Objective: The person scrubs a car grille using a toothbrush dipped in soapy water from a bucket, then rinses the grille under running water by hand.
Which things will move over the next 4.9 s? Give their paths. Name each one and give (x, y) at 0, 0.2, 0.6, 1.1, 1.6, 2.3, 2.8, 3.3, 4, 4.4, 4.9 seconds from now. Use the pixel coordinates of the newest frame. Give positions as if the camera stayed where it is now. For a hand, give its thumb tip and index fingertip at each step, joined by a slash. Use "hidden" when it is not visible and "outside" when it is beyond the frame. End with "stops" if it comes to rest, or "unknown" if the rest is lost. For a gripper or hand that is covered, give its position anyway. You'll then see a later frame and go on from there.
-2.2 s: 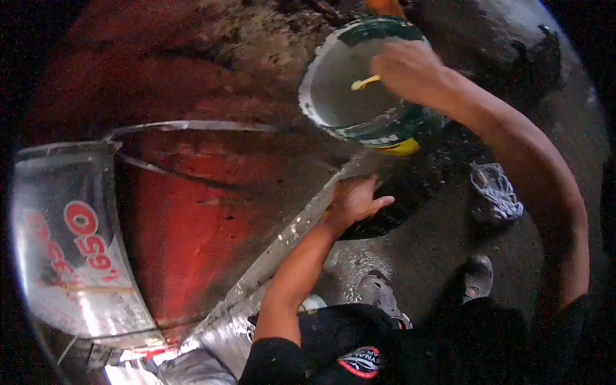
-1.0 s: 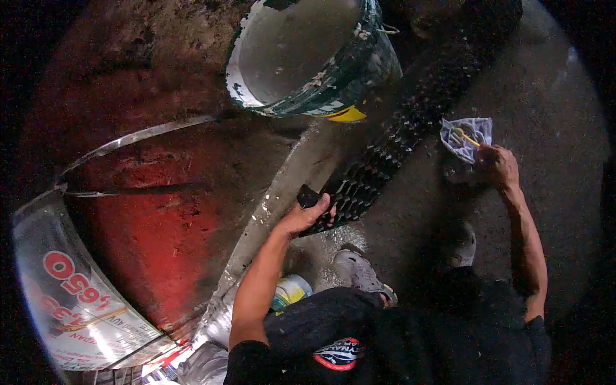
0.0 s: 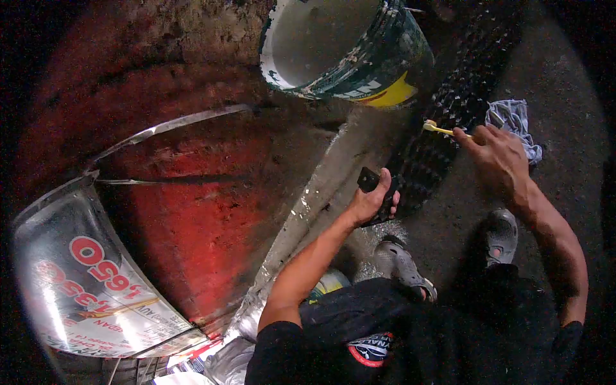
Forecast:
yellow toothbrush: (444, 131) (438, 152) (448, 129) (440, 134) (436, 147) (446, 136) (441, 157) (458, 142) (455, 142) (462, 156) (458, 163)
right hand: (478, 151)/(462, 129) (462, 171)/(449, 157) (470, 143)/(455, 127) (468, 154)/(452, 133) (466, 175)/(447, 150) (479, 154)/(457, 133) (463, 169)/(455, 157) (488, 163)/(471, 143) (475, 154)/(468, 138) (490, 171)/(475, 153) (475, 174)/(469, 168)

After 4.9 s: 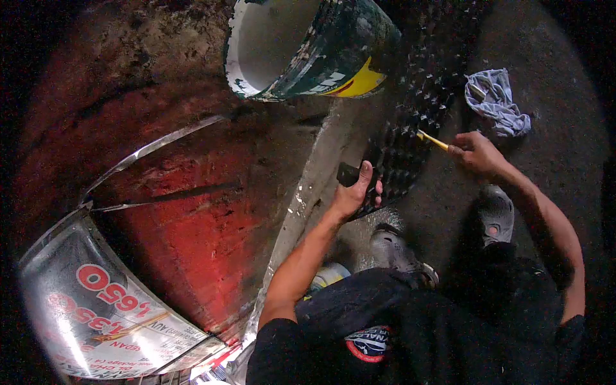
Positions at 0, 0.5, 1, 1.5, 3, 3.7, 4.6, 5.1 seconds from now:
yellow toothbrush: (439, 143) (448, 132) (448, 131) (445, 155) (434, 163) (426, 147) (423, 140) (422, 151)
long black car grille: (428, 85) (426, 89) (425, 88) (424, 92) (423, 94) (422, 96) (425, 93) (426, 92)
right hand: (459, 152)/(451, 147) (473, 146)/(459, 130) (463, 147)/(459, 142) (471, 168)/(459, 153) (448, 173)/(437, 166) (444, 165)/(434, 149) (449, 149)/(443, 137) (443, 158)/(440, 155)

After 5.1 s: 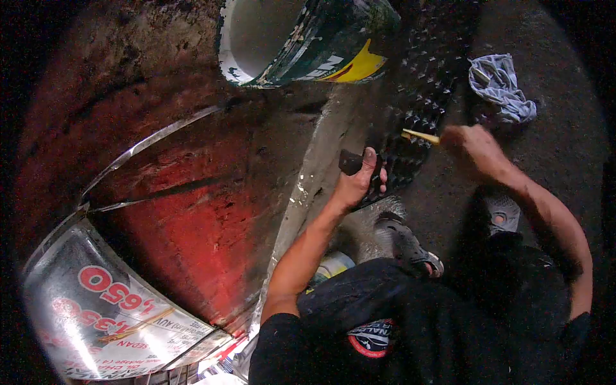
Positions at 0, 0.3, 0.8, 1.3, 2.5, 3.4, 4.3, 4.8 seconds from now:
yellow toothbrush: (426, 137) (429, 117) (412, 140) (423, 120) (503, 55) (500, 77) (477, 109) (437, 143)
long black car grille: (429, 75) (428, 76) (429, 75) (427, 75) (430, 64) (429, 59) (426, 72) (425, 79)
left hand: (373, 149)/(381, 167) (371, 146)/(382, 170) (371, 147)/(383, 171) (368, 146)/(382, 174) (360, 138)/(378, 158) stops
right hand: (448, 144)/(445, 140) (465, 136)/(455, 119) (438, 141)/(435, 135) (454, 130)/(448, 119) (523, 75)/(523, 62) (519, 90)/(515, 87) (509, 122)/(498, 115) (465, 151)/(449, 136)

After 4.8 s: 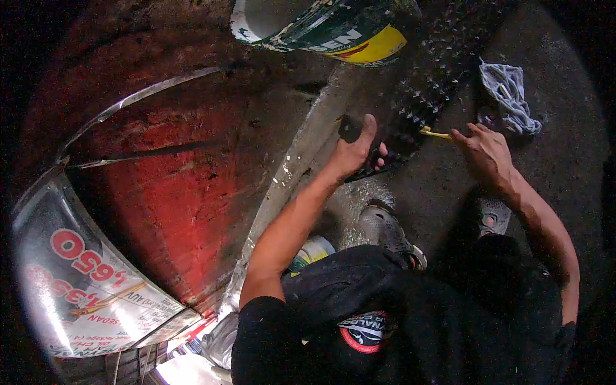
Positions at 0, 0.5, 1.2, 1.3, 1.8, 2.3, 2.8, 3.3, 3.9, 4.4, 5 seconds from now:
yellow toothbrush: (441, 135) (439, 140) (428, 149) (430, 151) (436, 133) (425, 148) (429, 133) (421, 145) (419, 129) (411, 146) (518, 68)
long black car grille: (441, 69) (442, 69) (439, 70) (442, 67) (440, 69) (441, 68) (439, 69) (442, 68) (441, 68) (443, 68) (447, 58)
right hand: (468, 147)/(454, 130) (459, 162)/(453, 154) (446, 157)/(446, 153) (448, 162)/(444, 165) (470, 151)/(459, 131) (443, 159)/(443, 160) (467, 141)/(452, 121) (439, 154)/(435, 154) (457, 141)/(441, 120) (424, 151)/(424, 168) (535, 94)/(533, 86)

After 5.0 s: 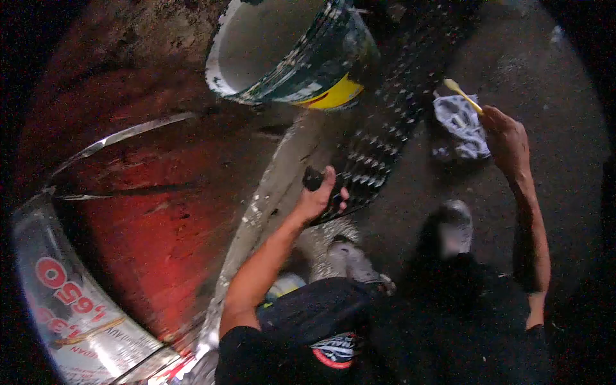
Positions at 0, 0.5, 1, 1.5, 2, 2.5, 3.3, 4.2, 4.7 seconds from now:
yellow toothbrush: (469, 100) (459, 120) (397, 198) (401, 197) (395, 193) (398, 190) (423, 160) (382, 205) (395, 176)
long black car grille: (399, 101) (398, 101) (387, 116) (383, 119) stops
left hand: (330, 166)/(342, 189) (327, 164)/(344, 183) (325, 171)/(331, 170) (335, 171)/(332, 166) (329, 165)/(332, 176) stops
right hand: (485, 121)/(484, 114) (476, 136)/(471, 130) (425, 198)/(419, 193) (427, 199)/(422, 194) (425, 201)/(412, 185) (426, 192)/(413, 180) (449, 175)/(435, 160) (405, 211)/(395, 203) (426, 197)/(405, 178)

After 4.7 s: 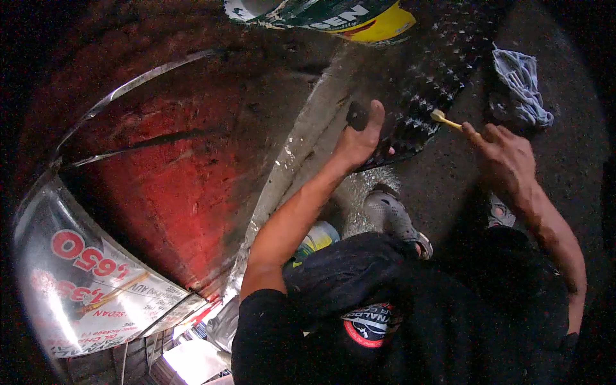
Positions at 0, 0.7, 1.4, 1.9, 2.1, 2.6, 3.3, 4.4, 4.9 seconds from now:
yellow toothbrush: (452, 124) (431, 154) (437, 142) (427, 133) (422, 150) (434, 129) (438, 139) (454, 39) hidden
long black car grille: (446, 58) (445, 60) (444, 58) (444, 61) (445, 60) (447, 60) (447, 61) (464, 24) (472, 8)
left hand: (381, 101)/(384, 119) (383, 104)/(378, 113) (375, 100)/(387, 125) (381, 101)/(369, 103) (379, 105)/(369, 105) (379, 109)/(369, 101) (342, 96)/(391, 108) (351, 93)/(410, 106) (357, 106)/(377, 96)
right hand: (485, 155)/(465, 129) (445, 159)/(444, 168) (478, 158)/(457, 139) (456, 151)/(438, 130) (452, 168)/(442, 162) (477, 148)/(459, 126) (464, 150)/(460, 143) (480, 57)/(473, 51) unknown

